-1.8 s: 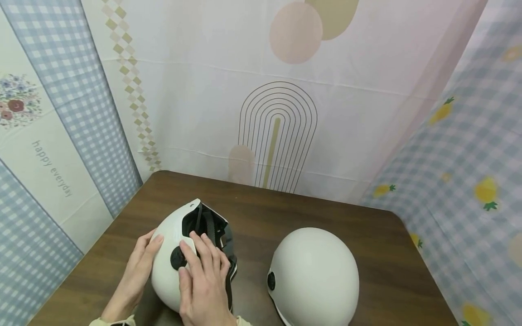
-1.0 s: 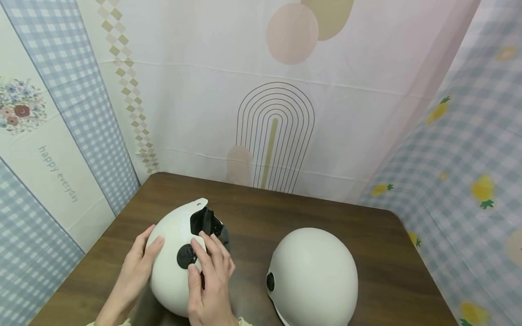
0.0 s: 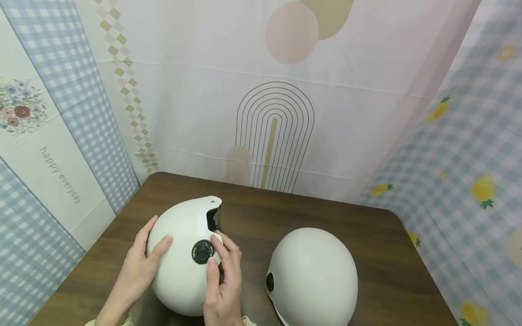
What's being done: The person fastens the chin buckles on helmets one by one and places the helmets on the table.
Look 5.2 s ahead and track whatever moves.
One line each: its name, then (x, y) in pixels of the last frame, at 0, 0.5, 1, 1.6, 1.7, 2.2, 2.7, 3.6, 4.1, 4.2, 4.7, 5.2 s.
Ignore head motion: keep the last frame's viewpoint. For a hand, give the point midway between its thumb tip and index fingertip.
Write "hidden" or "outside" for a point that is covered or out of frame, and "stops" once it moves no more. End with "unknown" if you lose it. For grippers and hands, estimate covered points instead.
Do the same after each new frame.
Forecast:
white helmet: (187, 256) (193, 255) (199, 253) (208, 248) (210, 247) (210, 245) (209, 245) (207, 244) (206, 244) (206, 244) (202, 247) (203, 248)
left hand: (165, 224) (172, 223) (175, 224) (180, 224) (182, 224) (182, 224) (182, 224) (178, 224) (177, 221) stops
right hand: (214, 249) (224, 247) (233, 245) (245, 238) (248, 237) (232, 240) (230, 234) (231, 231) (233, 231) (232, 231) (231, 240) (231, 242)

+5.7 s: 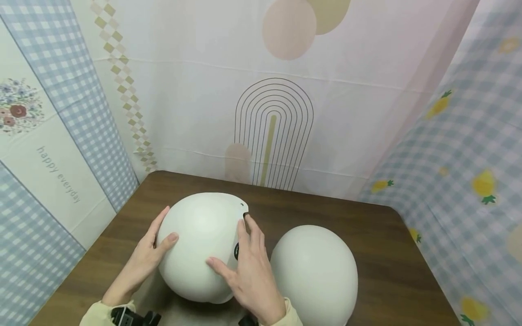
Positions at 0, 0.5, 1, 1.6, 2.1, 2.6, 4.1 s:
right hand: (227, 236) (221, 241) (219, 243) (219, 244) (220, 243) stops

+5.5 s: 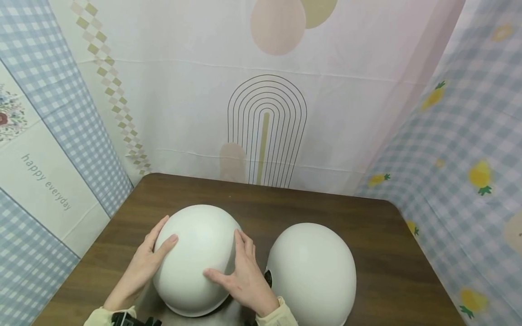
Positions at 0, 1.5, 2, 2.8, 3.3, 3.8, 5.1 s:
right hand: (224, 245) (228, 244) (227, 245) (228, 246) (227, 245) (227, 246) (272, 232)

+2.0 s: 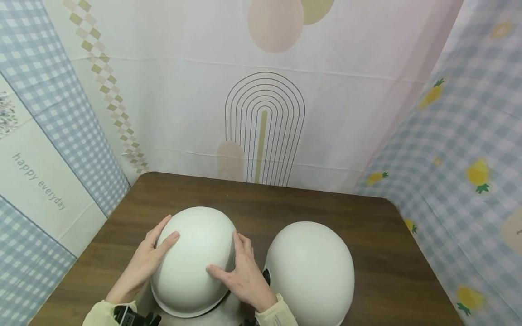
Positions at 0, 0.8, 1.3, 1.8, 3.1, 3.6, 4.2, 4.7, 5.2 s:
right hand: (225, 245) (225, 245) (225, 245) (225, 245) (270, 232) (326, 231) (353, 245) (349, 246) (347, 245)

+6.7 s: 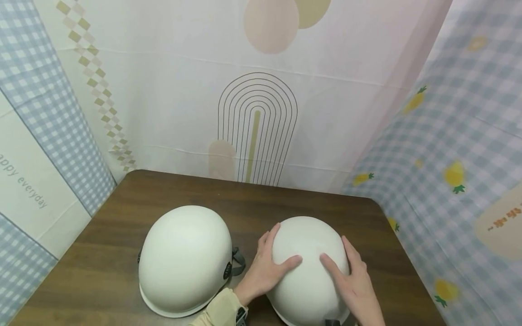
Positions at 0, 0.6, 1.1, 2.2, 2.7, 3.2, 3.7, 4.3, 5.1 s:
white helmet: (308, 273) (312, 271) (312, 271) (315, 269) (315, 269) (318, 270) stops
right hand: (336, 245) (348, 248) (342, 250) (345, 248) (350, 244) (357, 246) (354, 248) stops

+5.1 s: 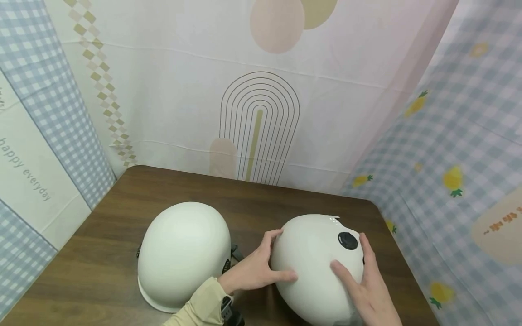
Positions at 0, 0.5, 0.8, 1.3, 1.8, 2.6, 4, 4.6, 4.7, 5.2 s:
white helmet: (318, 270) (317, 269) (318, 270) (317, 270) (314, 267) (311, 266) (313, 268) (311, 269) stops
left hand: (289, 247) (290, 245) (291, 243) (297, 243) (295, 245) (294, 245) (288, 241) (284, 242) (284, 242) (276, 241)
right hand: (351, 246) (343, 243) (341, 243) (337, 243) (331, 245) (321, 245) (297, 251) (358, 261) (360, 263) (343, 264)

